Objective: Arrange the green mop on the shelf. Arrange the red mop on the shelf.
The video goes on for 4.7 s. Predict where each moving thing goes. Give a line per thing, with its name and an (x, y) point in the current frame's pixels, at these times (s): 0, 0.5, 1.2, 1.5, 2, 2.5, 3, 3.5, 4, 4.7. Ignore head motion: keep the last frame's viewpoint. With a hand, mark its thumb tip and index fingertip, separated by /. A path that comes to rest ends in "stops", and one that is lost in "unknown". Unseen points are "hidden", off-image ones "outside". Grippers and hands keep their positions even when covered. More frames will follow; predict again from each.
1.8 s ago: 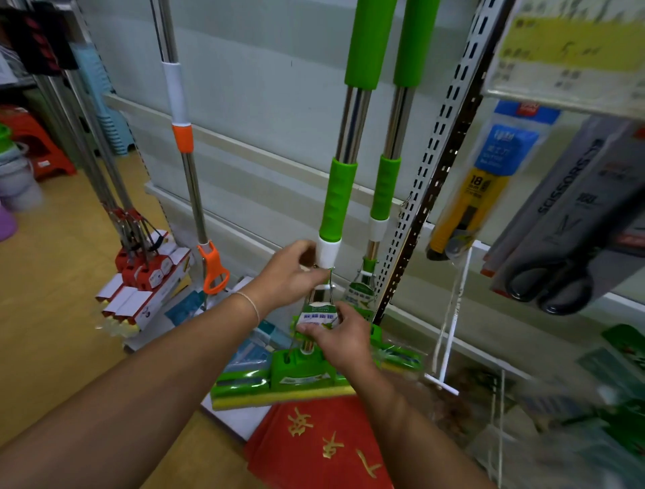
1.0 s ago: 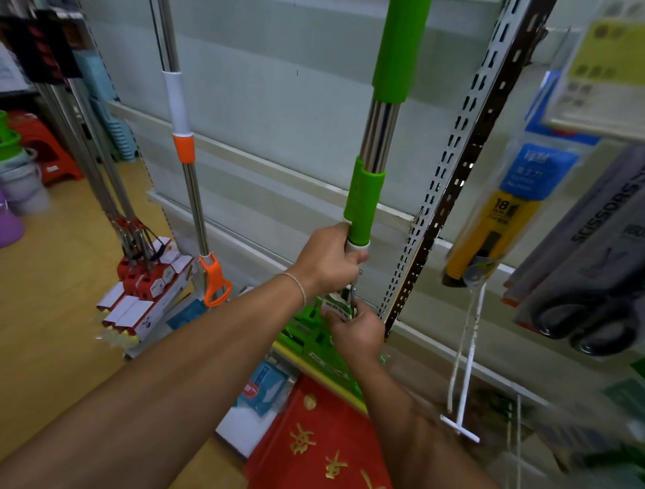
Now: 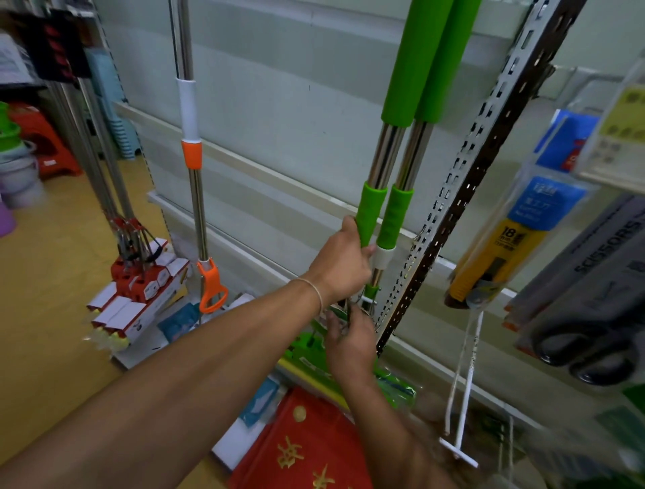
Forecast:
green sponge mop: (370, 210) (392, 206) (388, 211) (371, 215) stops
orange and white mop: (192, 148) (192, 148) (192, 148) (192, 148) (192, 148) (192, 148) (196, 135) (224, 159) (229, 162) (246, 158)
left hand: (374, 245)/(365, 233) (390, 237)/(378, 223) (344, 233)/(329, 207) (250, 198)/(251, 182) outside/(22, 90) (116, 104)/(122, 98) (203, 103)/(199, 110) (210, 116)/(203, 125) (213, 138)/(207, 133) (225, 141)/(227, 133)
right hand: (330, 310)/(349, 299) (350, 302)/(358, 297) (340, 316)/(369, 296) (292, 291)/(321, 264) (150, 193)/(187, 160) (187, 180)/(215, 160) (196, 218)/(218, 205) (196, 230)/(202, 234) (200, 225)/(209, 232) (226, 213)/(233, 221)

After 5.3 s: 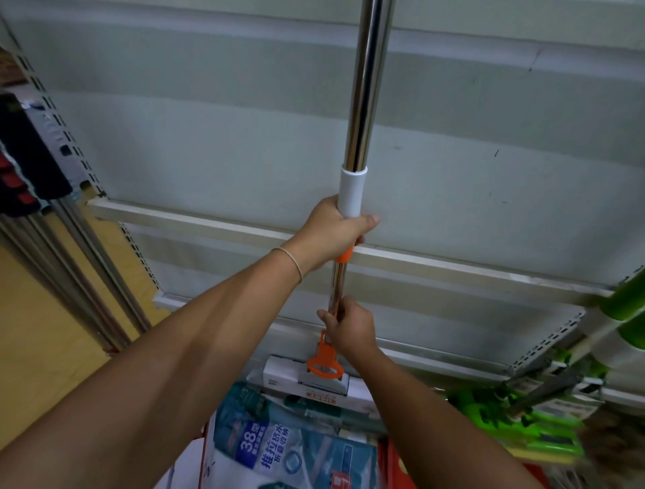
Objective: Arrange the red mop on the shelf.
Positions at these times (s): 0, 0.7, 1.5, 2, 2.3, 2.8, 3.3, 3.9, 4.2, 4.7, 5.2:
red mop with black grip: (79, 227) (79, 227) (79, 227) (79, 227) (79, 227) (79, 227) (79, 227) (103, 247) (102, 250) (100, 251) (94, 242)
red mop with black grip: (50, 242) (50, 242) (50, 242) (50, 242) (50, 242) (50, 242) (50, 242) (81, 260) (79, 259) (22, 271) outside
red mop with black grip: (28, 252) (28, 252) (28, 252) (28, 252) (28, 252) (28, 252) (28, 252) (57, 262) (57, 260) (1, 270) outside
left hand: (374, 216)/(359, 222) (304, 206)/(303, 208) (78, 201)/(96, 195) outside outside (50, 261)/outside (99, 288)/(30, 259) (126, 315)/(83, 302) (125, 319)/(87, 307) (75, 339)/(40, 324) (28, 340)/outside
right hand: (320, 309)/(334, 315) (317, 294)/(332, 314) (213, 252)/(237, 282) (77, 228)/(110, 254) (63, 243)/(88, 267) (109, 324)/(133, 308) (142, 335)/(159, 305) (160, 360)/(161, 345) (159, 364)/(159, 349) (158, 365)/(166, 354) (143, 348)/(161, 341)

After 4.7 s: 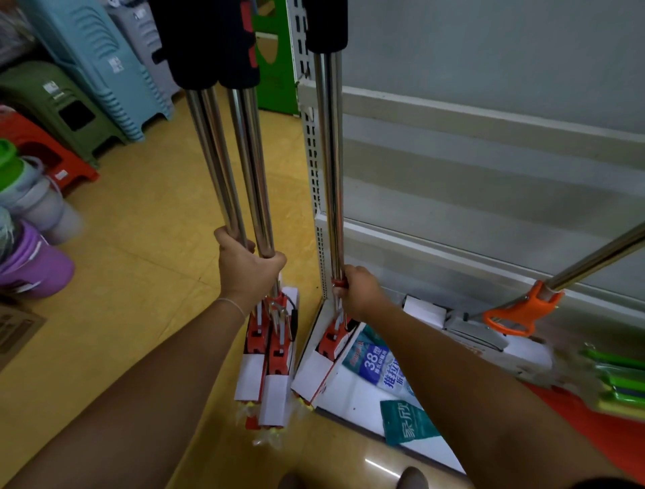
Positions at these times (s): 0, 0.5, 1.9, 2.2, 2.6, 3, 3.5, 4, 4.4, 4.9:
red mop with black grip: (332, 146) (315, 135) (330, 127) stops
red mop with black grip: (253, 166) (206, 162) (243, 170) (256, 177) (288, 185) (316, 174) (314, 162) (307, 159) (312, 164) (312, 164)
red mop with black grip: (219, 166) (173, 164) (212, 173) (219, 182) (207, 183) (185, 185) (152, 182) (156, 187) (172, 201) (213, 204)
left hand: (277, 252)/(243, 233) (233, 248)/(198, 229) (271, 259)/(232, 235) (287, 264)/(239, 247) (240, 255)/(224, 248) (221, 261)/(208, 258) (191, 260)/(179, 259) (197, 264)/(183, 263) (213, 275)/(204, 278) (242, 280)/(235, 286)
right hand: (336, 287)/(338, 276) (315, 267)/(329, 261) (291, 299)/(292, 280) (273, 319)/(269, 298) (294, 311)/(300, 301) (307, 290)/(323, 279) (305, 262)/(323, 260) (309, 262)/(321, 260) (255, 350)/(259, 320) (242, 350)/(255, 341)

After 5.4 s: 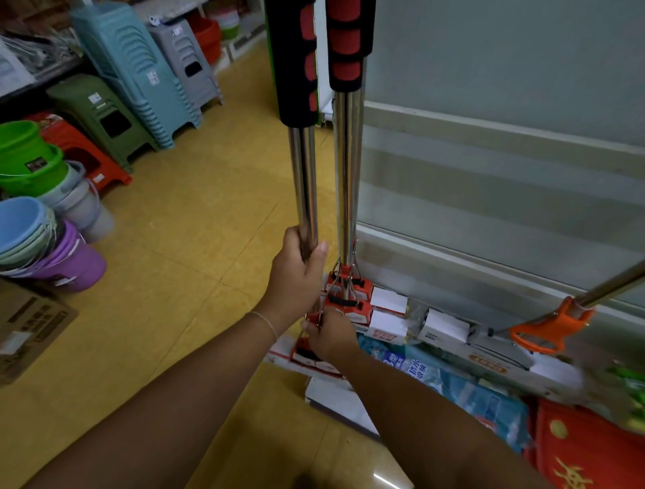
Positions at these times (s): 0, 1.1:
red mop with black grip: (305, 192) (331, 168)
left hand: (325, 241)/(317, 247) (342, 197)/(327, 200)
right hand: (302, 319)/(316, 319) (327, 284)/(331, 286)

